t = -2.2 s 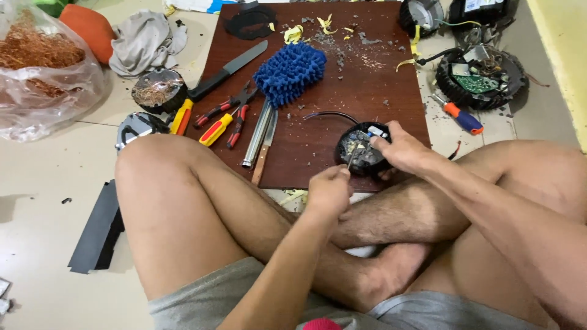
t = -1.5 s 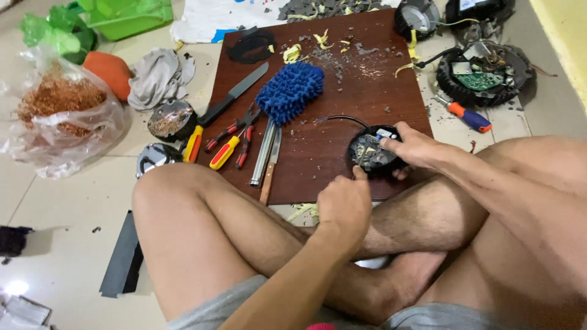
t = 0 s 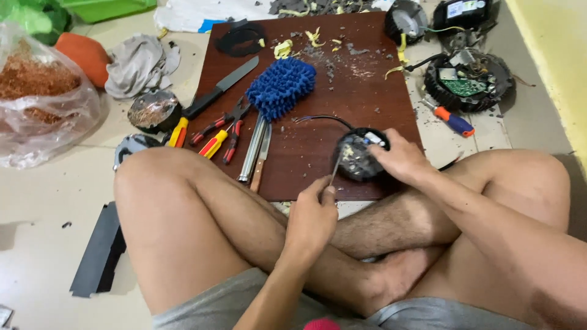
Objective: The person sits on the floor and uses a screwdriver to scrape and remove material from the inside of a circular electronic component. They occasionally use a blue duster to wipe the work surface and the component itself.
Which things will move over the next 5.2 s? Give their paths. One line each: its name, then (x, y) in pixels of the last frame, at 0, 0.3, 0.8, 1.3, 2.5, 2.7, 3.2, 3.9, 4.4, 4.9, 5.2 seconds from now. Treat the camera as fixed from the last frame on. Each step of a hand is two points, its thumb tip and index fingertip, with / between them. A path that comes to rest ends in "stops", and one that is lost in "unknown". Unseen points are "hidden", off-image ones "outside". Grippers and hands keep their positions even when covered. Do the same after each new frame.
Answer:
round black electronic component with cables: (361, 154) (363, 161) (360, 158) (363, 165) (373, 179) (370, 174) (373, 160) (374, 158) (362, 166) (364, 158) (368, 155)
purple-handled screwdriver: (332, 180) (342, 187) (341, 187) (335, 187) (342, 177) (343, 176) (338, 169) (334, 168) (325, 174) (347, 177) (359, 179)
left hand: (330, 188)/(331, 180) (337, 198)/(343, 190) (338, 199)/(342, 190) (331, 195)/(337, 191) (343, 178)/(339, 184) (336, 181)/(328, 189) (335, 175)/(328, 189) (333, 177)/(333, 191) (320, 182)/(323, 178) (342, 201)/(343, 198) (361, 208)/(356, 204)
right hand: (372, 150)/(379, 138) (365, 165)/(362, 132) (370, 147)/(372, 134) (372, 143)/(371, 139) (364, 151)/(363, 159) (379, 147)/(374, 152) (384, 133)/(380, 137) (383, 129)/(385, 135) (375, 139)/(376, 143) (377, 133)/(378, 135) (386, 129)/(390, 134)

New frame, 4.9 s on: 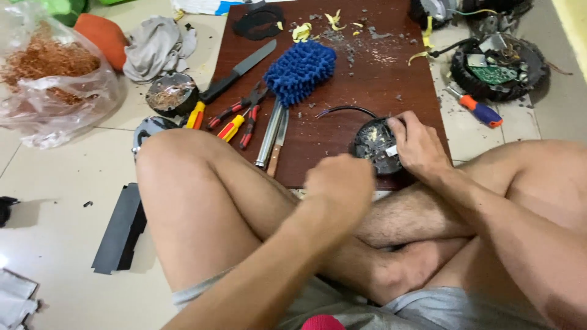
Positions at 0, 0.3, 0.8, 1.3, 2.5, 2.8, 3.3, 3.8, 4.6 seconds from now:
round black electronic component with cables: (379, 147) (383, 143) (396, 139) (380, 140) (391, 138) (396, 141) (377, 150) (372, 152) (390, 153)
purple-handled screwdriver: (362, 165) (374, 167) (358, 172) (341, 176) (376, 166) (357, 164) (340, 174) (352, 174) (371, 174)
left hand: (356, 189)/(357, 186) (375, 197)/(370, 193) (388, 164)/(383, 168) (333, 184)/(342, 180) (373, 188)/(373, 186) (349, 180)/(354, 172) (329, 182)/(340, 177) (372, 197)/(372, 195) (365, 200)/(361, 183)
right hand: (394, 121)/(395, 123) (403, 116)/(408, 122) (421, 114)/(430, 121) (398, 115)/(403, 118) (417, 116)/(425, 123) (415, 117)/(425, 122) (387, 124)/(387, 127) (386, 130)/(390, 133) (394, 123)/(400, 126)

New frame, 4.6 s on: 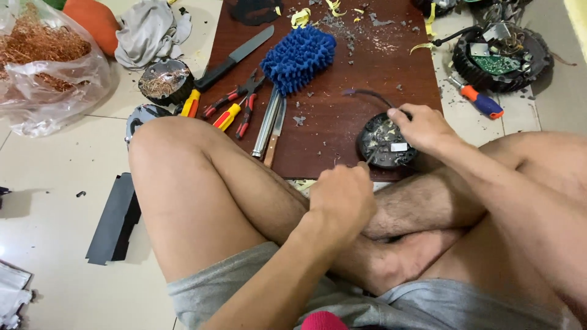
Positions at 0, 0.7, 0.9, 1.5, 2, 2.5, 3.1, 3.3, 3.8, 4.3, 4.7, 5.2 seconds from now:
round black electronic component with cables: (387, 142) (385, 141) (385, 140) (388, 140) (394, 139) (390, 137) (392, 141) (392, 144) (390, 138) (396, 112) (446, 88) (515, 128)
purple-handled screwdriver: (367, 163) hidden hidden hidden hidden hidden (373, 148) (355, 148) (348, 151) (323, 141) (291, 135) (275, 130)
left hand: (361, 190)/(357, 172) (375, 176)/(374, 180) (387, 179)/(389, 184) (403, 181)/(403, 182) (397, 170)/(389, 165) (397, 184)/(399, 187) (362, 158)/(366, 158) (338, 167)/(341, 164) (345, 164)/(347, 158) (320, 145)/(319, 140) (300, 164)/(292, 128) (296, 115)/(296, 104)
right hand: (391, 111)/(398, 114) (401, 109)/(402, 116) (407, 112)/(404, 119) (411, 113)/(415, 116) (421, 113)/(417, 120) (417, 111)/(412, 117) (411, 112)/(407, 116) (410, 114)/(406, 120) (410, 110)/(419, 117) (399, 129)/(408, 99) (466, 82)/(457, 85) (446, 103)/(470, 82)

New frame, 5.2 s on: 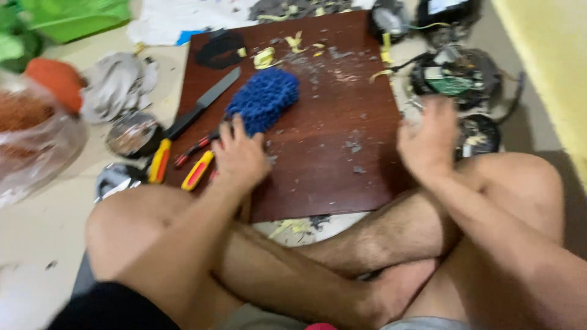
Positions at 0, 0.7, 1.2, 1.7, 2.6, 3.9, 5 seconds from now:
round black electronic component with cables: (476, 138) (476, 138) (476, 138) (476, 138) (476, 138) (476, 138) (402, 115)
purple-handled screwdriver: (234, 178) (214, 173) (214, 173) (214, 173) (214, 173) (214, 173) (293, 174)
blue microfiber duster: (263, 101) (408, 82) (310, 68) (311, 164) (281, 99) (219, 99) (196, 104)
left hand: (259, 152)/(259, 141) (371, 179)/(383, 160) (263, 189)/(261, 190) (265, 191)/(266, 191) (265, 185)/(264, 184) (270, 189)/(264, 187) (288, 181)/(290, 168)
right hand: (402, 125)/(420, 103) (403, 97)/(419, 89) (326, 72)/(336, 56) (327, 185)/(310, 168) (288, 98)/(275, 90) (269, 85)/(273, 76) (409, 126)/(410, 116)

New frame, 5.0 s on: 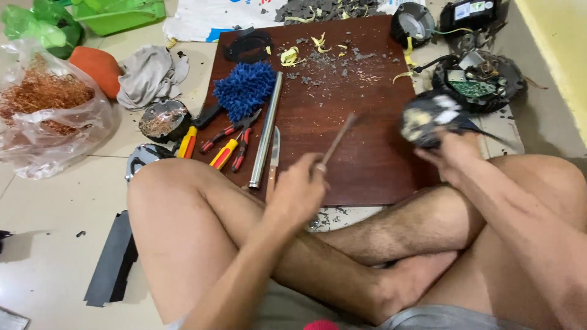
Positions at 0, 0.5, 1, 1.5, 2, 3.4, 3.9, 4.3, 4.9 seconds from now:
round black electronic component with cables: (432, 119) (382, 146) (377, 149) (379, 147) (381, 143) (383, 150) (379, 160) (388, 161) (395, 161)
purple-handled screwdriver: (325, 160) (352, 194) (352, 189) (367, 168) (354, 181) (377, 181) (361, 195) (377, 190) (373, 188)
left hand: (320, 166)/(321, 156) (354, 202)/(359, 192) (348, 202)/(353, 195) (372, 201)/(373, 205) (347, 194)/(351, 188) (381, 205)/(373, 190) (358, 218)/(356, 205) (377, 224)/(373, 197) (375, 203)/(377, 194)
right hand: (438, 131)/(439, 122) (389, 151)/(400, 144) (384, 155)/(391, 147) (387, 154)/(398, 153) (392, 150)/(402, 151) (390, 157)/(400, 155) (360, 138)/(375, 138) (389, 133)/(408, 137) (397, 135)/(416, 144)

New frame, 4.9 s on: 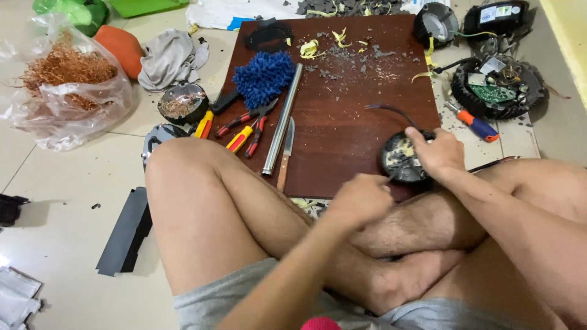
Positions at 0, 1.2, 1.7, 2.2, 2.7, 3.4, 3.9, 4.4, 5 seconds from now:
round black electronic component with cables: (407, 157) (399, 156) (396, 159) (400, 158) (401, 159) (405, 161) (409, 159) (411, 154) (409, 150)
purple-handled screwdriver: (385, 181) (329, 177) (329, 177) (329, 177) (329, 177) (329, 177) (329, 177) (329, 177) hidden
blue microfiber duster: (263, 78) (263, 78) (263, 78) (280, 78) (382, 122) stops
red and black pliers: (255, 116) (255, 116) (259, 123) (281, 107) (316, 105) (390, 157) (409, 170) (426, 176) (409, 166)
left hand: (387, 194)/(388, 187) (277, 147)/(270, 136) (262, 144)/(232, 119) (265, 121)/(257, 111) (317, 127)/(313, 127) (356, 156)/(356, 144) (394, 182)/(380, 188) (417, 182)/(423, 194) (397, 185)/(393, 187)
right hand: (411, 131)/(429, 141) (389, 151)/(415, 139) (413, 121)/(420, 135) (417, 121)/(426, 134) (423, 123)/(425, 138) (425, 123)/(425, 139) (423, 123)/(431, 142) (437, 119)/(440, 144) (426, 141)/(422, 136)

